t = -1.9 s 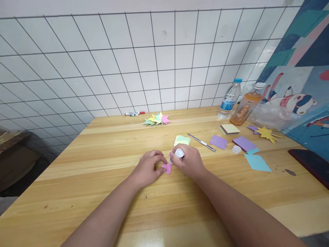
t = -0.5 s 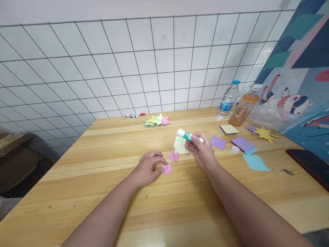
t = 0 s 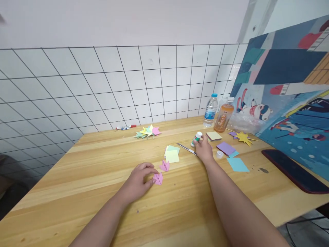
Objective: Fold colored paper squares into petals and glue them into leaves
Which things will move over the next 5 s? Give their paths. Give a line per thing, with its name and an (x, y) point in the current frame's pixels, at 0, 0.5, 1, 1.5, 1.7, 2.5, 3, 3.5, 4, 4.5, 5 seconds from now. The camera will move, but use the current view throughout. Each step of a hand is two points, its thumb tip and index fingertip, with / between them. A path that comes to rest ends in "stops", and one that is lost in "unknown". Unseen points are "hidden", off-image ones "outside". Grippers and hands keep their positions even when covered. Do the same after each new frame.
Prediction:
single pink paper petal: (165, 166) (165, 166) (163, 166) (161, 174) (161, 175) (160, 175) (161, 174) (162, 174) (163, 174) stops
left hand: (152, 179)/(159, 174) (153, 180)/(158, 175) (154, 179)/(156, 174) (155, 180)/(159, 175) (155, 180)/(159, 175) (157, 179)/(162, 180) (158, 179)/(162, 180) (155, 178)/(161, 181) (156, 178)/(161, 184) (157, 179)/(162, 181) (157, 180)/(162, 181)
right hand: (195, 141)/(197, 137) (182, 151)/(177, 148) (168, 166)/(167, 167) (168, 170)/(166, 173) (167, 171)/(166, 174) (164, 171)/(165, 171) (163, 177)/(162, 172) (168, 170)/(159, 172) (166, 173)/(162, 176) (172, 170)/(164, 176) (171, 179)/(164, 185)

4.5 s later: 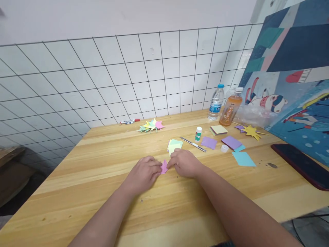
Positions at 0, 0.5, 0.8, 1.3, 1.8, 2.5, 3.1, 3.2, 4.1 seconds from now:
pink folded paper leaf: (163, 168) (164, 167) (164, 167) (158, 170) (155, 163) (154, 166) (144, 154) (140, 153) (139, 155)
single pink paper petal: (165, 165) (165, 165) (165, 165) (162, 166) (160, 160) (153, 156) (148, 153) (144, 150) hidden
pale yellow paper square: (175, 148) (175, 148) (175, 148) (175, 148) (175, 148) (175, 148) (173, 151) (174, 150) (154, 162)
left hand: (160, 171)/(165, 173) (160, 172)/(165, 173) (160, 170)/(164, 172) (154, 162)/(152, 151) (160, 166)/(156, 154) (158, 167)/(159, 153) (146, 154)/(140, 145) (141, 153)/(134, 145) (152, 158)/(156, 157)
right hand: (174, 163)/(167, 169) (173, 171)/(167, 177) (171, 163)/(162, 163) (168, 166)/(166, 165) (166, 161)/(166, 162) (159, 166)/(159, 167) (175, 149)/(173, 140) (177, 150)/(175, 142) (163, 164)/(158, 167)

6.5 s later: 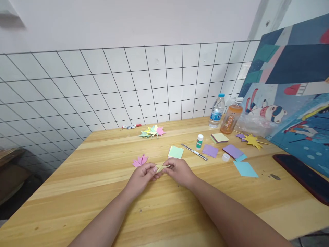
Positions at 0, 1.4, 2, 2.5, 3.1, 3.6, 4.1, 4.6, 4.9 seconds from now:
left hand: (159, 167)/(161, 170) (159, 168)/(161, 164) (160, 170)/(161, 167) (161, 174)/(160, 175) (161, 173)/(159, 177) (157, 172)/(155, 180) (160, 173)/(159, 176) (159, 169)/(158, 173) (156, 165)/(160, 169)
right hand: (164, 170)/(162, 170) (164, 167)/(165, 168) (163, 169)/(163, 156) (163, 172)/(163, 171) (162, 172)/(163, 172) (163, 171)/(166, 173) (163, 169)/(163, 171) (166, 163)/(169, 168) (164, 166)/(163, 166)

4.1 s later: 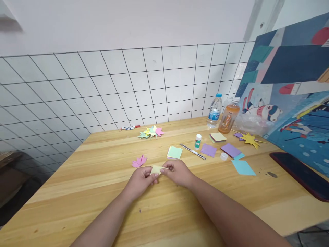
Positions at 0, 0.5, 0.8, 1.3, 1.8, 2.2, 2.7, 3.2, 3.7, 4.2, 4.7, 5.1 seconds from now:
pale yellow paper square: (157, 169) (159, 164) (158, 166) (157, 169) (159, 164) (159, 163) (160, 162) (158, 163) (159, 163) (158, 163) (162, 165) (163, 163)
left hand: (159, 173)/(158, 176) (157, 169)/(157, 173) (154, 165)/(159, 169) (157, 169)/(159, 165) (159, 170)/(160, 165) (162, 170)/(160, 174) (160, 170)/(160, 173) (162, 169)/(161, 170) (161, 170)/(160, 170) (159, 170)/(158, 172) (157, 168)/(156, 171) (157, 168)/(158, 170)
right hand: (162, 169)/(162, 171) (165, 163)/(167, 168) (163, 166)/(162, 166) (163, 176)/(156, 173) (161, 168)/(164, 168) (163, 165)/(166, 167) (164, 163)/(167, 166) (162, 167)/(163, 164) (159, 170)/(165, 169) (162, 165)/(164, 168) (162, 169)/(165, 171) (163, 167)/(163, 165)

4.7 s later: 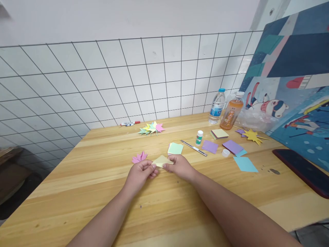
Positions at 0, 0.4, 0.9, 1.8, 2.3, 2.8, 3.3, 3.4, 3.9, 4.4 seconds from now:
pale yellow paper square: (162, 161) (164, 160) (164, 160) (164, 165) (165, 170) (164, 171) (166, 171) (165, 172) (164, 169) (166, 166)
left hand: (158, 164)/(157, 168) (158, 164)/(159, 167) (160, 166)/(160, 166) (162, 170)/(162, 174) (161, 168)/(160, 175) (159, 165)/(160, 173) (161, 168)/(160, 174) (162, 168)/(161, 173) stops
right hand: (162, 166)/(166, 168) (164, 164)/(164, 162) (163, 165)/(162, 161) (164, 168)/(165, 168) (164, 165)/(159, 165) (166, 165)/(160, 166) (164, 163)/(160, 164) (161, 167)/(162, 169) (163, 164)/(162, 167) (165, 161)/(166, 162)

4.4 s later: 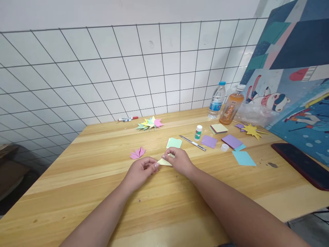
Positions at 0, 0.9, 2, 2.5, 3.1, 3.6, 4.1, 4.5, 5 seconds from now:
pale yellow paper square: (164, 161) (163, 162) (159, 155) (162, 155) (162, 155) (162, 155) (162, 154) (164, 157) (168, 152)
left hand: (160, 164)/(159, 166) (160, 164)/(159, 168) (158, 160)/(157, 164) (161, 163)/(161, 168) (161, 164)/(163, 169) (162, 166)/(160, 171) (162, 166)/(162, 169) (160, 168)/(158, 177) (162, 165)/(160, 163)
right hand: (163, 156)/(165, 158) (163, 156)/(162, 158) (162, 155)/(165, 145) (160, 158)/(160, 159) (161, 156)/(163, 161) (162, 156)/(164, 161) (162, 153)/(164, 159) (160, 162)/(161, 148) (163, 156)/(165, 150)

